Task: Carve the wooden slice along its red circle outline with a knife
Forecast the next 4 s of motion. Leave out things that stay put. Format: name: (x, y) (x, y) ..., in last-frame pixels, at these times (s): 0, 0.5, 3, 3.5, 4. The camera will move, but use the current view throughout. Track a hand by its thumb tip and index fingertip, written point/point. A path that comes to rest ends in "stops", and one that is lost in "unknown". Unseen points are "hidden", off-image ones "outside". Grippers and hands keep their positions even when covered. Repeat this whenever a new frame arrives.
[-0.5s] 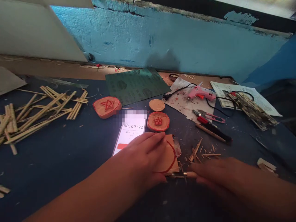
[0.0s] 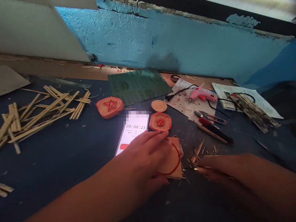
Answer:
wooden slice with red circle outline: (167, 158) (162, 157) hidden (163, 153) (169, 172)
slim carving knife: hidden (209, 173) hidden (199, 132) hidden
left hand: (162, 178)/(171, 148) (157, 175)/(170, 136) unknown

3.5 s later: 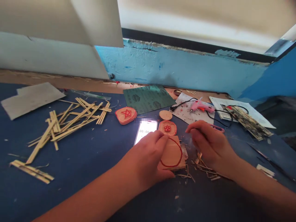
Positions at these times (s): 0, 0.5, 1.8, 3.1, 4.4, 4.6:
wooden slice with red circle outline: (171, 153) (177, 170) (176, 167) stops
slim carving knife: (200, 133) hidden (190, 156) (193, 157) (191, 160) (195, 159)
left hand: (173, 181)/(171, 143) (167, 182)/(172, 149) (180, 185)/(180, 156) (169, 174)/(178, 164) (167, 179)/(180, 166) (165, 179)/(178, 168)
right hand: (193, 135)/(187, 136) (183, 146)/(175, 143) (199, 166)/(184, 156) (201, 170)/(186, 161) (202, 167)/(187, 157) (208, 165)/(193, 157)

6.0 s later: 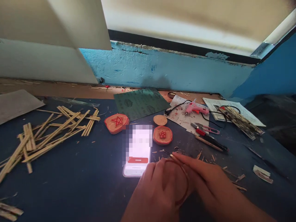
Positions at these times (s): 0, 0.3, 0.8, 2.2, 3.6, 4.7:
slim carving knife: (179, 163) (190, 166) (192, 168) (182, 164) (180, 163) (185, 168)
left hand: (165, 192)/(178, 171) (167, 196)/(175, 174) (168, 197)/(175, 176) (167, 197)/(181, 176) (167, 196)/(178, 170) (167, 201)/(179, 176)
right hand: (191, 171)/(174, 159) (200, 176)/(185, 163) (199, 179)/(183, 167) (193, 175)/(177, 160) (191, 180)/(176, 162) (201, 191)/(180, 170)

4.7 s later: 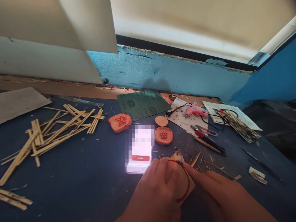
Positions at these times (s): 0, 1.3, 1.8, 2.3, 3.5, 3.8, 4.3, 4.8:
slim carving knife: (184, 166) (179, 161) (184, 166) hidden (190, 167) (184, 164) (177, 158) (188, 166)
left hand: (167, 197)/(178, 174) (168, 195)/(181, 172) (165, 196)/(178, 174) (168, 192)/(179, 166) (188, 211)/(178, 164) (183, 205)/(180, 174) (174, 194)/(181, 170) (179, 196)/(180, 173)
right hand: (199, 189)/(179, 168) (194, 183)/(179, 165) (197, 180)/(177, 170) (192, 179)/(175, 158) (201, 179)/(183, 169) (200, 179)/(179, 170) (195, 179)/(177, 161) (202, 179)/(182, 171)

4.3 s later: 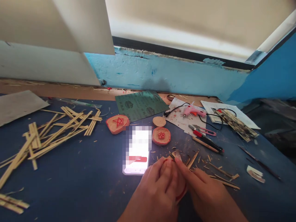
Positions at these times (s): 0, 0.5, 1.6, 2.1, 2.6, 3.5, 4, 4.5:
slim carving knife: (174, 158) (184, 166) (184, 163) (181, 162) (187, 167) (183, 166) (181, 165) (177, 163)
left hand: (171, 195)/(178, 171) (176, 197)/(177, 173) (174, 189)/(177, 171) (172, 188)/(179, 171) stops
right hand: (192, 180)/(174, 161) (198, 179)/(179, 171) (194, 175)/(179, 169) (197, 179)/(178, 164) (193, 177)/(180, 168) (186, 174)/(172, 157) (192, 181)/(176, 180) (190, 183)/(172, 167)

